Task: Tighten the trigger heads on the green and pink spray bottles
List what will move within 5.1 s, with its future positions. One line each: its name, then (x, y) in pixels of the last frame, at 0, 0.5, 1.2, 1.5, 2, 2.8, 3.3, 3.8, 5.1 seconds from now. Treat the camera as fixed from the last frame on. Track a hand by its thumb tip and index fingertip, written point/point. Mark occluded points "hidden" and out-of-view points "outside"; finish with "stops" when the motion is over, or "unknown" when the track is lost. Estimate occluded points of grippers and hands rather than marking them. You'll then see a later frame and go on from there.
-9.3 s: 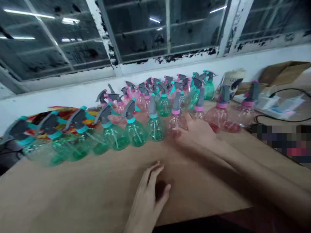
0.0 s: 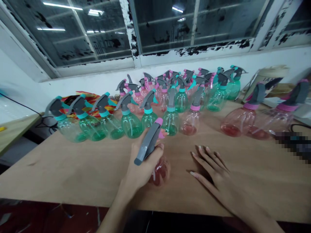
pink spray bottle with grey trigger: hidden hidden (159, 158) (159, 158) (167, 162) (228, 146) (220, 126) (215, 112) (215, 112)
pink spray bottle with grey trigger: (243, 115) (243, 115) (243, 115) (243, 115) (243, 115) (243, 115) (243, 115) (243, 115) (241, 137)
right hand: (194, 175)/(193, 153) (194, 175)/(192, 153) (198, 177)/(191, 157) (197, 183)/(188, 160) (180, 190)/(178, 158) (224, 163)/(226, 142) unknown

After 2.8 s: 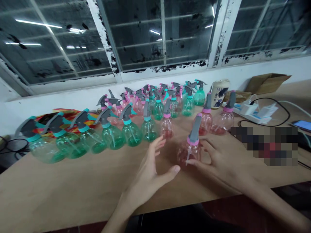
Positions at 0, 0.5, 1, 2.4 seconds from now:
pink spray bottle with grey trigger: (191, 146) (187, 130) (185, 119) (185, 119)
pink spray bottle with grey trigger: (205, 116) (205, 116) (205, 116) (203, 137)
left hand: (178, 168)/(164, 138) (163, 175)/(160, 158) (163, 173)/(161, 157) (166, 164)/(165, 149)

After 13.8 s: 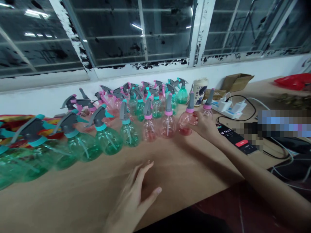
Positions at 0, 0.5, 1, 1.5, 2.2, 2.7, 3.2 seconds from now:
pink spray bottle with grey trigger: (207, 111) (207, 111) (204, 113) (205, 111) (204, 113) (215, 106) (165, 175)
left hand: (155, 186)/(152, 163) (164, 196)/(163, 171) (159, 191)/(159, 171) (161, 189)/(159, 171) (159, 185)/(158, 170) (159, 187)/(158, 171) unknown
right hand: (184, 123)/(191, 115) (184, 121)/(189, 113) (210, 110)/(213, 111) (185, 117)/(189, 113) (205, 107)/(213, 104) (215, 100)/(215, 102) (158, 182)/(164, 173)

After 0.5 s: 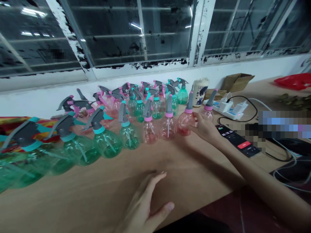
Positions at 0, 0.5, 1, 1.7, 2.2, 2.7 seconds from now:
pink spray bottle with grey trigger: (207, 112) (205, 114) (207, 112) (205, 114) (217, 107) (168, 182)
left hand: (166, 203)/(164, 175) (161, 197)/(160, 176) (162, 195)/(160, 176) (160, 190)/(159, 174) (160, 192)/(159, 175) unknown
right hand: (185, 123)/(190, 114) (212, 111)/(215, 112) (186, 119)/(190, 114) (206, 108)/(214, 105) (217, 101)/(217, 103) (160, 191)/(166, 181)

